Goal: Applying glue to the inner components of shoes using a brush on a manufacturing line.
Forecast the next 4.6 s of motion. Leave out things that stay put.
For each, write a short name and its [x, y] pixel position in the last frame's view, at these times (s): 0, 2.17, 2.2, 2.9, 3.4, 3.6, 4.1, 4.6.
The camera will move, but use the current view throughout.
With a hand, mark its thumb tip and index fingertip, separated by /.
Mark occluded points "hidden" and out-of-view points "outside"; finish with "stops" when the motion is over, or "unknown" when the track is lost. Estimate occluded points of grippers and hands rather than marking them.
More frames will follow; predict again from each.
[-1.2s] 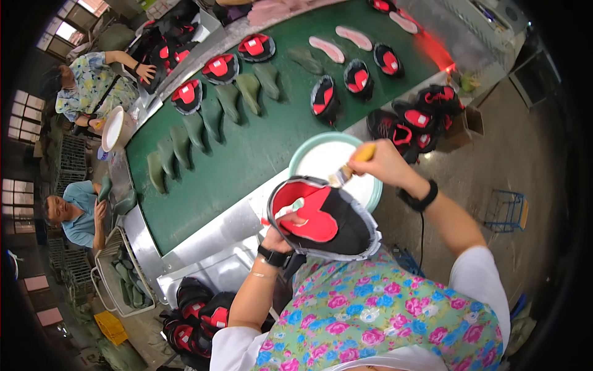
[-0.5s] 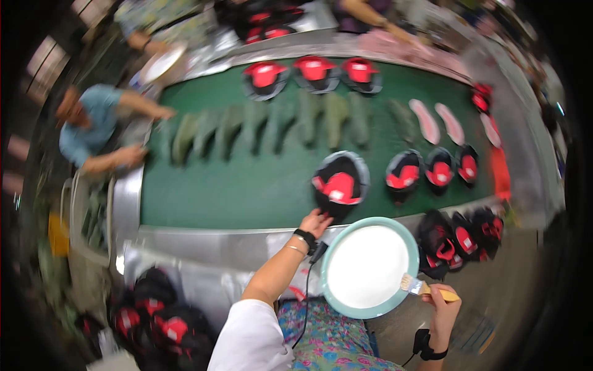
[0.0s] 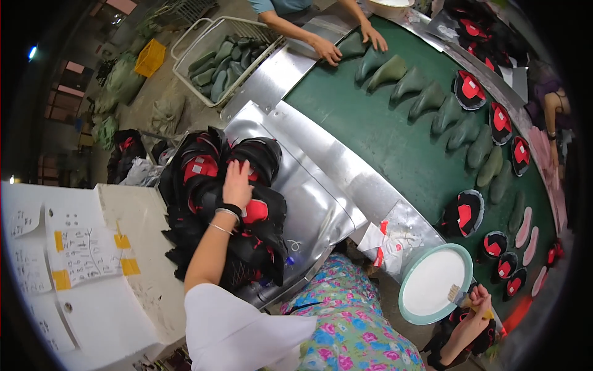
yellow-handled glue brush: [469, 302] hidden hidden [367, 213] [398, 298] [451, 321] [436, 293] [453, 300]
black and red shoe upper: hidden [360, 182] [360, 180] [375, 177] [451, 281] [412, 306] [397, 309] [435, 308]
left hand: [252, 187]/[246, 160] [340, 177]/[326, 167] [338, 176]/[325, 166] [335, 194]/[325, 170] [362, 269]/[372, 246] [365, 293]/[377, 276] [353, 291]/[367, 274] [402, 279]/[407, 263]
right hand: [485, 297]/[480, 290] [326, 206]/[331, 203] [327, 206]/[332, 202] [357, 216]/[355, 200] [391, 306]/[399, 277] [450, 319]/[458, 306] [435, 294]/[438, 292] [450, 307]/[454, 301]

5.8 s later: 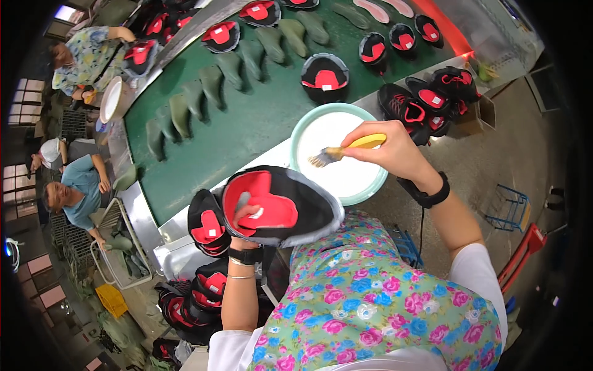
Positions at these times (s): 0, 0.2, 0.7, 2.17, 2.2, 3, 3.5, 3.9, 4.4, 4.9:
yellow-handled glue brush: [346, 149] [287, 189] [371, 136] [246, 227] [245, 226] [366, 160] [363, 156] [377, 160] [358, 187] [289, 202]
black and red shoe upper: [281, 207] [309, 219] [268, 164] [301, 90] stops
black and red shoe upper: [208, 223] [208, 223] [208, 223] [210, 218] [209, 213] [298, 265] [315, 213] [323, 198] [286, 186] [307, 223]
left hand: [251, 213]/[253, 206] [280, 193]/[289, 187] [247, 168]/[258, 161] [191, 241]/[191, 235] [187, 242]/[190, 234] [288, 278]/[289, 268] [300, 234]/[291, 217] [303, 221]/[303, 208] [275, 212]/[270, 200] [276, 212]/[287, 203]
right hand: [352, 147]/[350, 140] [299, 200]/[290, 187] [376, 129]/[376, 130] [234, 239]/[230, 236] [233, 239]/[228, 236] [362, 162]/[366, 160] [367, 162]/[365, 152] [376, 158]/[380, 159] [360, 188]/[363, 184] [302, 206]/[292, 200]

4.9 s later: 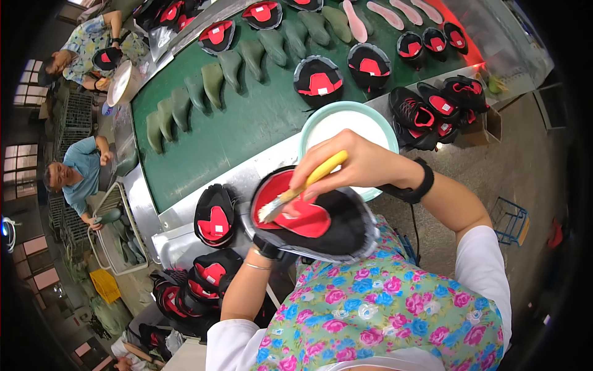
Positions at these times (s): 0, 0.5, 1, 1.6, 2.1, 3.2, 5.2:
yellow-handled glue brush: [300, 188] [371, 137] [361, 153] [237, 209] [236, 228] [357, 164] [260, 174]
black and red shoe upper: [313, 215] [302, 176] [278, 107] [298, 97] stops
black and red shoe upper: [216, 216] [216, 216] [216, 216] [230, 213] [224, 208] [284, 248] [298, 222]
left hand: [282, 202]/[293, 194] [274, 188]/[283, 185] [276, 135]/[271, 127] [218, 229]/[215, 226] [221, 236]/[224, 229] [265, 257]/[272, 244] [284, 208]/[287, 203]
right hand: [313, 193]/[303, 186] [370, 134]/[373, 136] [364, 150]/[364, 148] [237, 211]/[231, 206] [237, 230]/[233, 226] [355, 166]/[357, 161] [267, 182]/[261, 176]

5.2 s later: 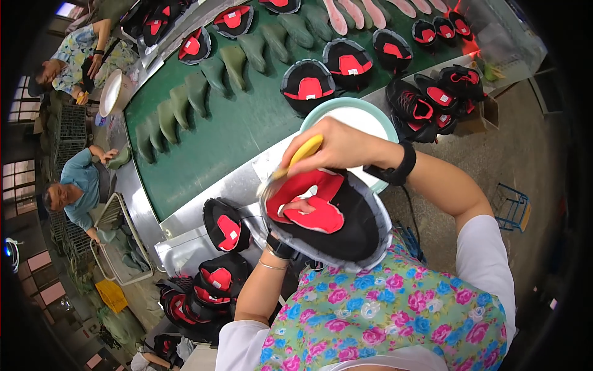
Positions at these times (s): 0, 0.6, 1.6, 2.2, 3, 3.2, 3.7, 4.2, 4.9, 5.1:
yellow-handled glue brush: [290, 164] [372, 130] [236, 226] [232, 247] [346, 170] [337, 169] [336, 182] [298, 236] [223, 229] [270, 184]
black and red shoe upper: [326, 215] [238, 151] [261, 111] stops
black and red shoe upper: [225, 225] [225, 225] [234, 216] [211, 218] [281, 240] [284, 225] [274, 213] [253, 206] [278, 250] [284, 234]
left hand: [307, 202]/[309, 196] [229, 176]/[235, 166] [227, 232]/[224, 228] [225, 252]/[219, 241] [266, 249]/[257, 231] [271, 238]/[266, 223] [255, 225]/[254, 214] [239, 227]/[236, 218] [254, 235]/[261, 228] [261, 229]/[270, 227]
right hand: [298, 172]/[291, 166] [373, 122]/[374, 127] [237, 225]/[228, 218] [235, 253]/[219, 248] [343, 173]/[345, 167] [337, 175]/[337, 165] [332, 182]/[339, 180] [296, 242]/[303, 236] [230, 241]/[221, 232] [268, 190]/[272, 185]

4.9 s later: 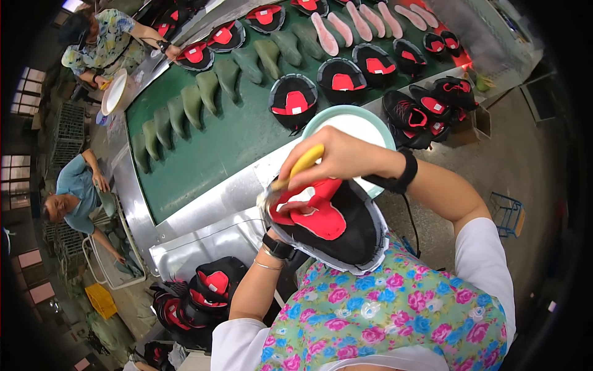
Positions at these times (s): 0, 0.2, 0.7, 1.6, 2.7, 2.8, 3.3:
yellow-handled glue brush: [291, 174] [330, 143] [374, 137] [291, 166] [205, 228] [217, 254] [244, 230]
black and red shoe upper: [326, 221] [330, 206] [239, 149] [259, 122] stops
black and red shoe upper: [217, 281] [217, 281] [217, 281] [217, 284] [188, 231] [194, 219] [212, 244]
left hand: [300, 206]/[307, 200] [304, 203]/[313, 201] [232, 167]/[236, 157] [217, 288]/[199, 288] [189, 246]/[186, 244] [189, 247]/[191, 239] [208, 247]/[191, 229]
right hand: [299, 187]/[288, 179] [329, 147]/[330, 145] [376, 127]/[376, 133] [278, 149]/[282, 160] [207, 236]/[197, 218] [220, 254]/[213, 248] [229, 239]/[230, 234]

